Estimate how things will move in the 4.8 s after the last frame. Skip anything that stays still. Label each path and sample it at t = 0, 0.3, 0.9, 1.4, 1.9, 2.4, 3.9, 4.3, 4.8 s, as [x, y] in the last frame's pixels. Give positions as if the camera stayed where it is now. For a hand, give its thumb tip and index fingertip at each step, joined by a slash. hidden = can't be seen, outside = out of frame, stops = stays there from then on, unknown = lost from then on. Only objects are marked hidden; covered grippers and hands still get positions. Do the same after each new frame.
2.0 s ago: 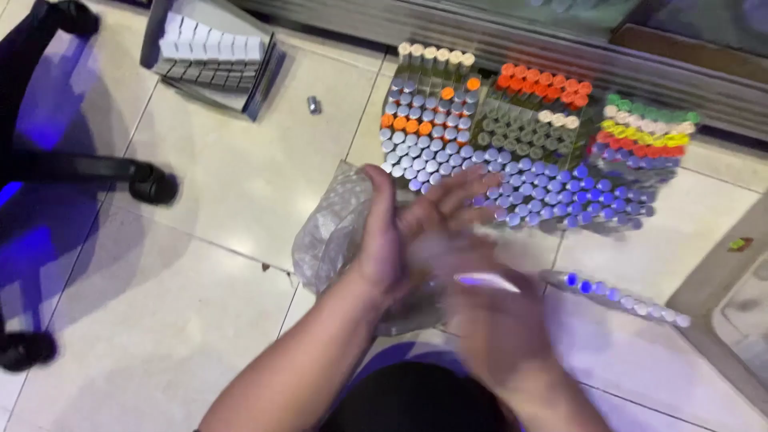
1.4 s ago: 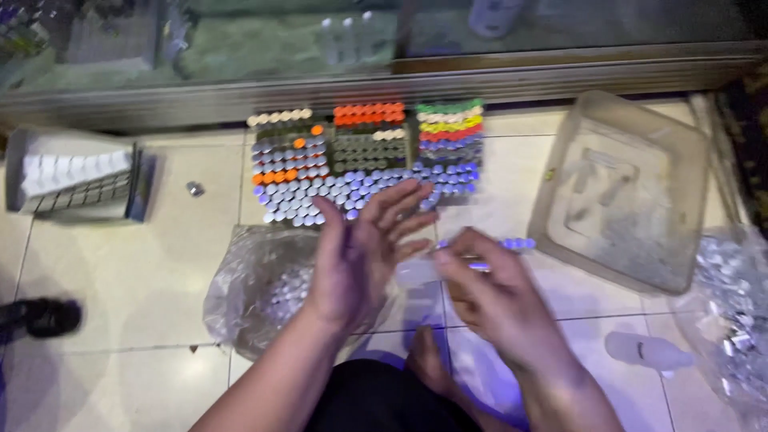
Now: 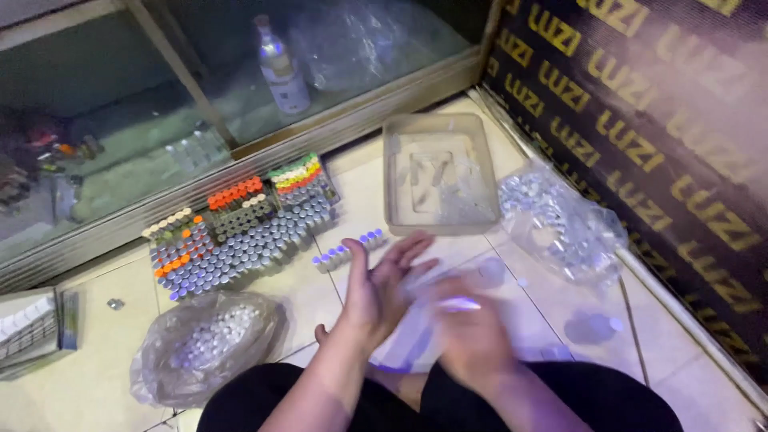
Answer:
small glass roll-on vial: [426, 300] [414, 320] [454, 285] [437, 291] [427, 291] [425, 295] [409, 278] [415, 280] [404, 284]
silver vial cap: [458, 305] [443, 326] [483, 289] [456, 287] [445, 283] [437, 288] hidden hidden hidden
left hand: [343, 242]/[425, 235] [366, 250]/[455, 250] [360, 260]/[414, 252] [436, 299]/[439, 297] [428, 296]/[433, 300] [429, 293]/[442, 305] [415, 287]/[413, 288] [417, 285]/[426, 283] [418, 286]/[409, 285]
right hand: [434, 316]/[429, 294] [424, 318]/[425, 316] [458, 279]/[467, 290] [446, 279]/[458, 287] [449, 282]/[457, 297] [438, 292]/[431, 282] [405, 348]/[407, 274] [433, 334]/[421, 266] [408, 352]/[406, 274]

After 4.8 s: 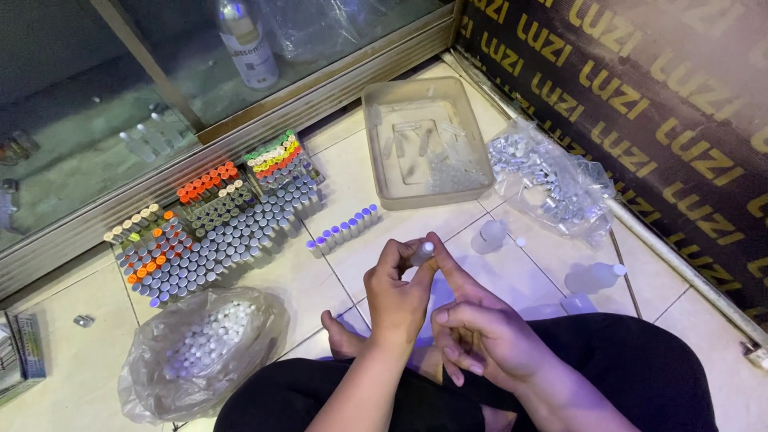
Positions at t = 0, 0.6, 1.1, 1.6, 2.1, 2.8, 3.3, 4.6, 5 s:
small glass roll-on vial: [420, 254] [432, 259] [434, 268] [430, 270] [433, 270] [432, 273] [432, 271] [406, 243] [307, 239]
silver vial cap: hidden [494, 237] [453, 255] [450, 256] [453, 256] [455, 258] [455, 259] [422, 227] [313, 225]
left hand: [435, 254]/[425, 255] [455, 264]/[433, 265] [462, 271]/[440, 270] [463, 271]/[443, 265] [466, 272]/[446, 263] [467, 273]/[445, 263] [454, 269]/[441, 265] [446, 300]/[419, 275] [465, 326]/[457, 308]
right hand: [444, 322]/[425, 242] [501, 248]/[470, 224] [468, 261]/[428, 233] [450, 261]/[454, 255] [457, 270]/[444, 232] [447, 262]/[464, 266] [448, 265]/[466, 260] [413, 236]/[427, 225] [313, 234]/[311, 226]

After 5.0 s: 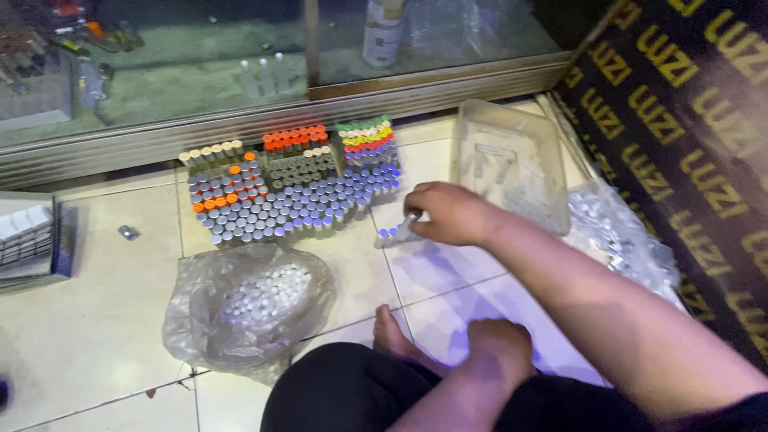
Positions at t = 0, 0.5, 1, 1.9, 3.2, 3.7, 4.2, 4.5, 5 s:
small glass roll-on vial: [404, 229] [370, 234] [371, 238] stops
silver vial cap: [413, 217] hidden hidden [376, 234] stops
right hand: [413, 226]/[408, 217] [375, 239]/[370, 230] [378, 243]/[373, 234] [547, 330]/[563, 337] [647, 269]/[638, 272] [613, 253]/[606, 241] [584, 225]/[580, 226] [558, 206]/[541, 203] [543, 207]/[527, 204]

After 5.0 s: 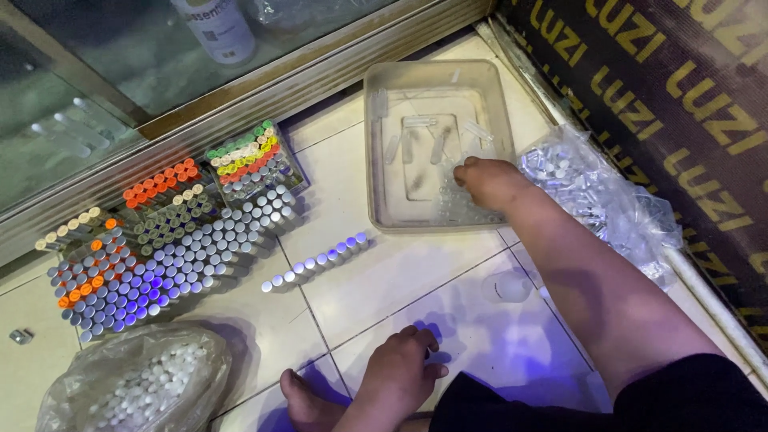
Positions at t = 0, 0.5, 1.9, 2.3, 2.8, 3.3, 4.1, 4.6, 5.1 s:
small clear glass vial: hidden [481, 236] [422, 333] [422, 338] [422, 350] stops
translucent plastic squeeze bottle: [510, 287] [510, 287] [514, 281] [508, 316] [489, 311] [491, 311] [496, 312] stops
left hand: [443, 370]/[434, 350] [443, 337]/[430, 329] [443, 338]/[444, 332] [439, 341]/[445, 339] [446, 346]/[445, 349] [448, 347]/[444, 351] [451, 348]/[443, 354] stops
right hand: [485, 191]/[466, 189] [490, 236]/[494, 225] [498, 312]/[516, 272] [490, 359]/[500, 288] [495, 341]/[480, 298] [507, 333]/[482, 303] [508, 332]/[480, 312] [513, 331]/[482, 314] [517, 332]/[482, 318]

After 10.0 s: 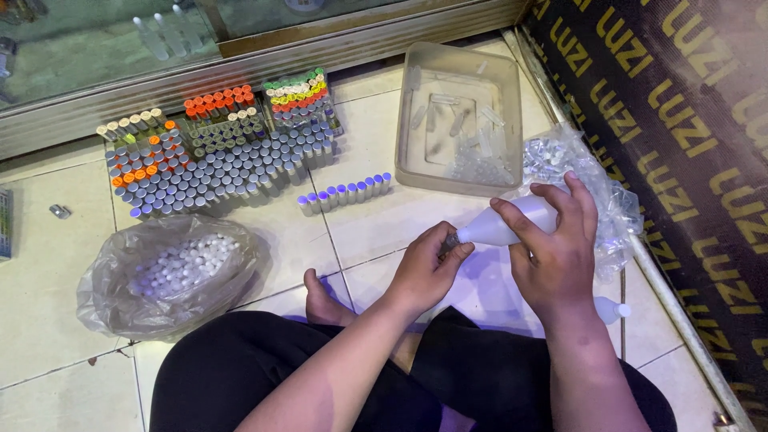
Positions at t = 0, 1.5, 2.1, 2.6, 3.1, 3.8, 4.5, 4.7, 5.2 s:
small clear glass vial: [449, 242] [440, 233] [417, 223] [417, 225] [403, 226] [405, 249] [361, 269] [343, 253] [255, 219]
translucent plastic squeeze bottle: [506, 222] [497, 234] [502, 245] [495, 248] stops
left hand: [471, 242]/[458, 251] [464, 234]/[454, 240] [434, 228]/[432, 228] [434, 229]/[433, 226] [416, 229]/[418, 229] [416, 254]/[418, 253] [376, 272]/[382, 271] [354, 259]/[361, 257] [279, 222]/[280, 216]
right hand: [528, 227]/[495, 203] [478, 255]/[485, 205] [483, 259]/[498, 229] [478, 263]/[492, 232] [515, 255]/[526, 237] [494, 340]/[489, 326] outside/[420, 405] outside/[442, 410] [366, 329]/[373, 306]

